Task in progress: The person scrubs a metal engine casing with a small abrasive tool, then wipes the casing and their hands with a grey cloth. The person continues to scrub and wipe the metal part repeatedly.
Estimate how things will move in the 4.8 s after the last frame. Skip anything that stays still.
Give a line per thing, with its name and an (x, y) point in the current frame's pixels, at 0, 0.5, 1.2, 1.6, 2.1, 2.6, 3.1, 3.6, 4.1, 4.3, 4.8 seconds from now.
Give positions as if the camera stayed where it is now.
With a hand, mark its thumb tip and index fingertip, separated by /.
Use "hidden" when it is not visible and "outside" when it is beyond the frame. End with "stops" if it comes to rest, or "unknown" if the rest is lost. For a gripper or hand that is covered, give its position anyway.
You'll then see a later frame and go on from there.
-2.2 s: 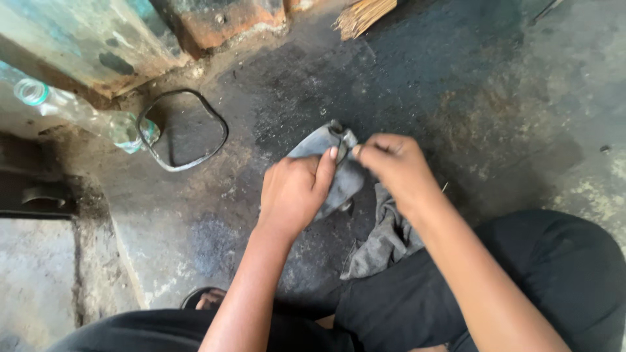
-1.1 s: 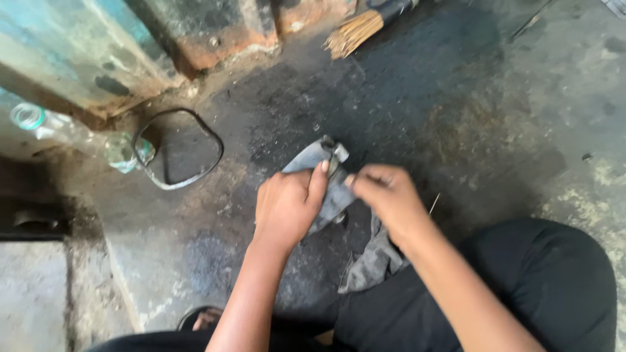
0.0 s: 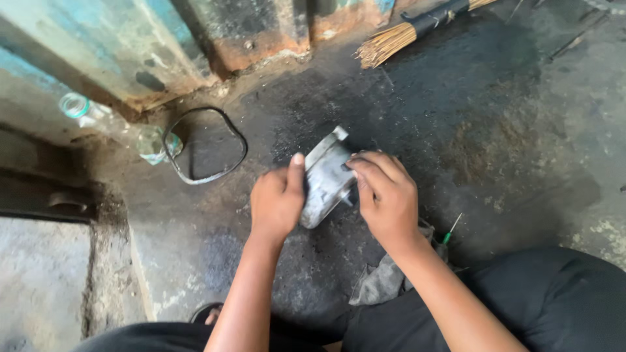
grey metal engine casing: (325, 180) (327, 195) (333, 206) (344, 198) (348, 197) (343, 186) (347, 191) (348, 202) (362, 199) (351, 204) (351, 202)
small dark folded sandpaper: (349, 164) (356, 163) (360, 165) (372, 161) (372, 162) (335, 197) (370, 154) (361, 175) (388, 168) (356, 186) (369, 187)
left hand: (301, 155)/(297, 187) (292, 159)/(303, 176) (295, 157)/(301, 198) (318, 152)/(309, 191) (319, 153)/(313, 185) (316, 151)/(313, 182) (311, 147)/(310, 182) (332, 142)/(331, 157) (340, 147)/(336, 151) (336, 147)/(333, 156) (327, 144)/(327, 163)
right hand: (358, 172)/(350, 161) (365, 169)/(360, 162) (368, 171)/(362, 158) (374, 168)/(366, 162) (377, 167)/(372, 161) (353, 192)/(350, 187) (374, 164)/(371, 154) (370, 185)/(365, 175) (390, 175)/(386, 167) (373, 189)/(369, 185) (375, 204)/(371, 196)

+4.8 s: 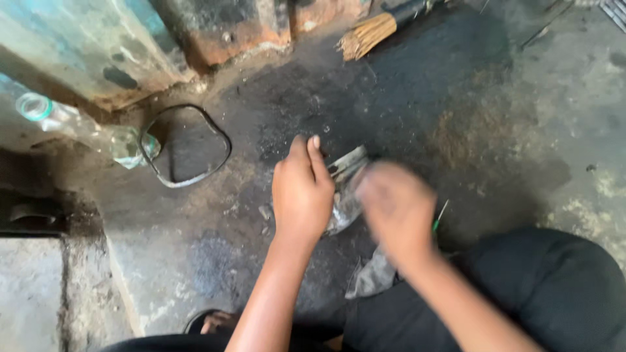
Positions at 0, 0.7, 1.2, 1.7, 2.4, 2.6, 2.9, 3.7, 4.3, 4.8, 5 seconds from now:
grey metal engine casing: (342, 194) (346, 188) (352, 179) (346, 186) (349, 181) (351, 183) (344, 185) (350, 193) stops
small dark folded sandpaper: (359, 178) (363, 169) (355, 208) (368, 184) (363, 197) (363, 200) (353, 184) (365, 163) (367, 176) (374, 173) (371, 170)
left hand: (316, 138)/(315, 156) (312, 138)/(313, 153) (306, 136)/(309, 153) (303, 140)/(306, 159) (301, 138)/(305, 154) (306, 140)/(310, 158) (307, 143)/(310, 161) (341, 144)/(327, 182) (348, 147)/(335, 181) (349, 151)/(335, 186) (350, 152)/(334, 187)
right hand: (365, 194)/(361, 186) (372, 168)/(368, 162) (377, 195)/(369, 195) (393, 171)/(385, 164) (380, 191)/(376, 188) (373, 203)/(370, 198) (366, 191)/(360, 185) (372, 167)/(370, 161) (381, 182)/(373, 176) (382, 169)/(382, 154) (376, 167)/(377, 165)

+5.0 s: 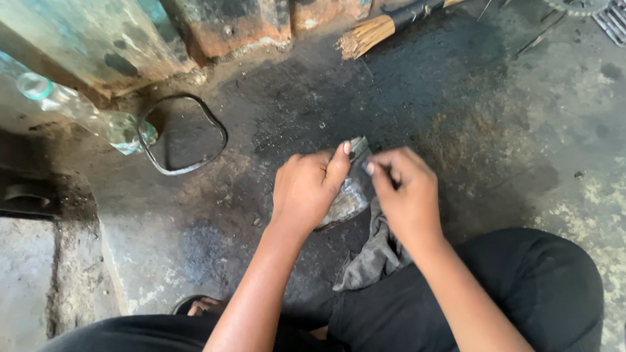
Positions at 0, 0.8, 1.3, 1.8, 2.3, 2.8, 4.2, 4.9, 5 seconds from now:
grey metal engine casing: (346, 192) (349, 190) (351, 192) (324, 179) (330, 188) (334, 170) (336, 188) (333, 184) (338, 189)
small dark folded sandpaper: (366, 166) (371, 168) (366, 171) (342, 159) hidden hidden hidden hidden (365, 168)
left hand: (347, 148)/(330, 181) (352, 149)/(337, 176) (355, 148)/(338, 174) (312, 125)/(309, 163) (323, 132)/(317, 163) (317, 128)/(314, 165) (329, 143)/(319, 172) (318, 137)/(312, 168) (321, 141)/(314, 172)
right hand: (371, 164)/(372, 162) (374, 165)/(375, 168) (373, 170)/(378, 173) (345, 188)/(346, 145) (328, 223)/(343, 165) (315, 229)/(348, 166) (327, 235)/(362, 171) (354, 198)/(359, 154) (355, 187)/(361, 150)

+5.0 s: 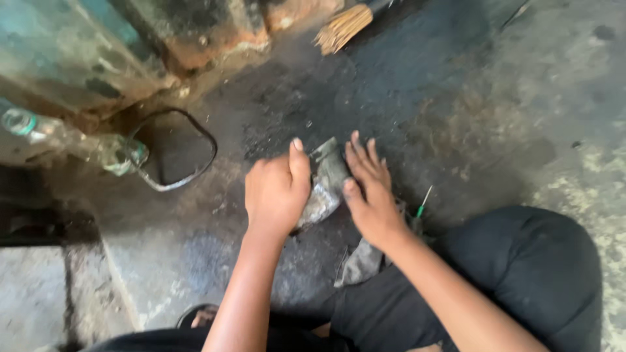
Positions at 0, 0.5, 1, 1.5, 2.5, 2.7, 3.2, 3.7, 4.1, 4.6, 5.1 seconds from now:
grey metal engine casing: (322, 190) (322, 189) (316, 197) (318, 194) (319, 195) (321, 193) (320, 197) (325, 198) (330, 201) (329, 195) (328, 200)
small dark folded sandpaper: (347, 166) (350, 171) (332, 163) (334, 171) (339, 157) (335, 170) (336, 176) (341, 161) (347, 167) (337, 184) (343, 190)
left hand: (298, 145)/(298, 175) (297, 146)/(293, 178) (314, 153)/(304, 184) (311, 150)/(303, 183) (314, 152)/(307, 179) (313, 149)/(306, 178) (312, 152)/(308, 182) (320, 154)/(315, 182) (324, 157)/(314, 182) (324, 152)/(316, 181) (321, 145)/(313, 175)
right hand: (338, 186)/(343, 148) (355, 182)/(352, 158) (337, 174)/(340, 164) (343, 175)/(341, 168) (345, 170)/(343, 165) (344, 176)/(340, 170) (348, 183)/(339, 175) (356, 173)/(349, 166) (358, 181)/(351, 174) (351, 184)/(345, 177) (342, 183)/(344, 171)

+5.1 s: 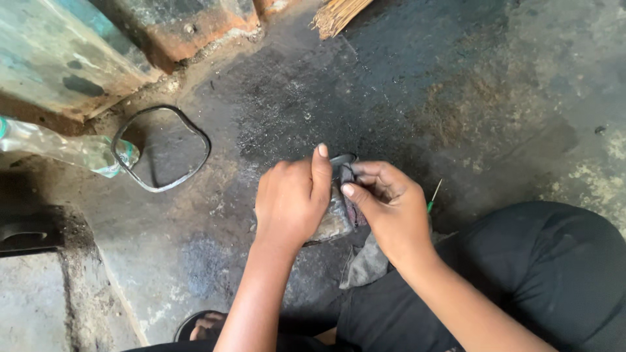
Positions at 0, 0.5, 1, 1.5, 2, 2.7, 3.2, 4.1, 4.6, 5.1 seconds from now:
small dark folded sandpaper: (349, 196) (349, 201) (347, 196) (347, 192) (347, 178) (341, 182) (344, 165) (347, 190) (350, 178) (356, 180)
right hand: (348, 187)/(350, 174) (345, 185)/(349, 189) (347, 185)/(351, 190) (345, 185)/(346, 186) (345, 173)/(349, 177) (347, 178)/(350, 184) (348, 169)/(353, 174) (350, 186)/(351, 189) (354, 179)/(354, 181) (351, 178)/(354, 185)

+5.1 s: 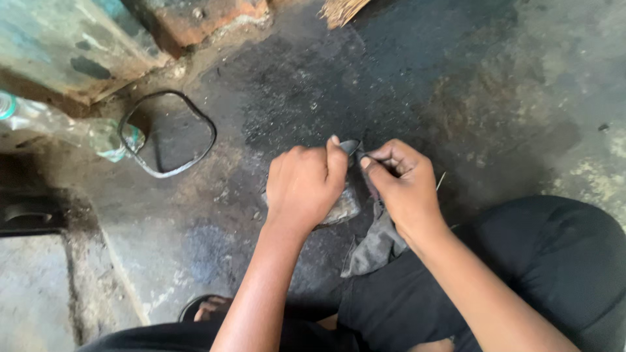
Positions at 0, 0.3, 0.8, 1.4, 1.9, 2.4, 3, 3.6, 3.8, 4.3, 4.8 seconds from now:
grey metal engine casing: (342, 192) (341, 195) (342, 194) (346, 193) (344, 193) (342, 194) (344, 195) (338, 203) (340, 198) (337, 180) (320, 190)
small dark folded sandpaper: (366, 170) (356, 177) (356, 176) (359, 185) (359, 155) (354, 157) (360, 164) (428, 156) (427, 152) (404, 149) (341, 184)
left hand: (335, 143)/(326, 174) (334, 145)/(324, 172) (332, 144)/(325, 171) (334, 138)/(326, 170) (348, 147)/(320, 171) (354, 162)/(329, 178) (360, 169)/(331, 178) (338, 177)/(320, 180) (343, 176)/(325, 165) (336, 173)/(313, 183) (300, 190)/(308, 174)
right hand: (360, 167)/(364, 174) (353, 179)/(359, 185) (358, 179)/(363, 184) (356, 166)/(361, 173) (357, 151)/(357, 159) (356, 152)/(359, 158) (366, 164)/(368, 171) (435, 138)/(433, 147) (437, 132)/(432, 144) (410, 133)/(405, 131) (341, 179)/(344, 175)

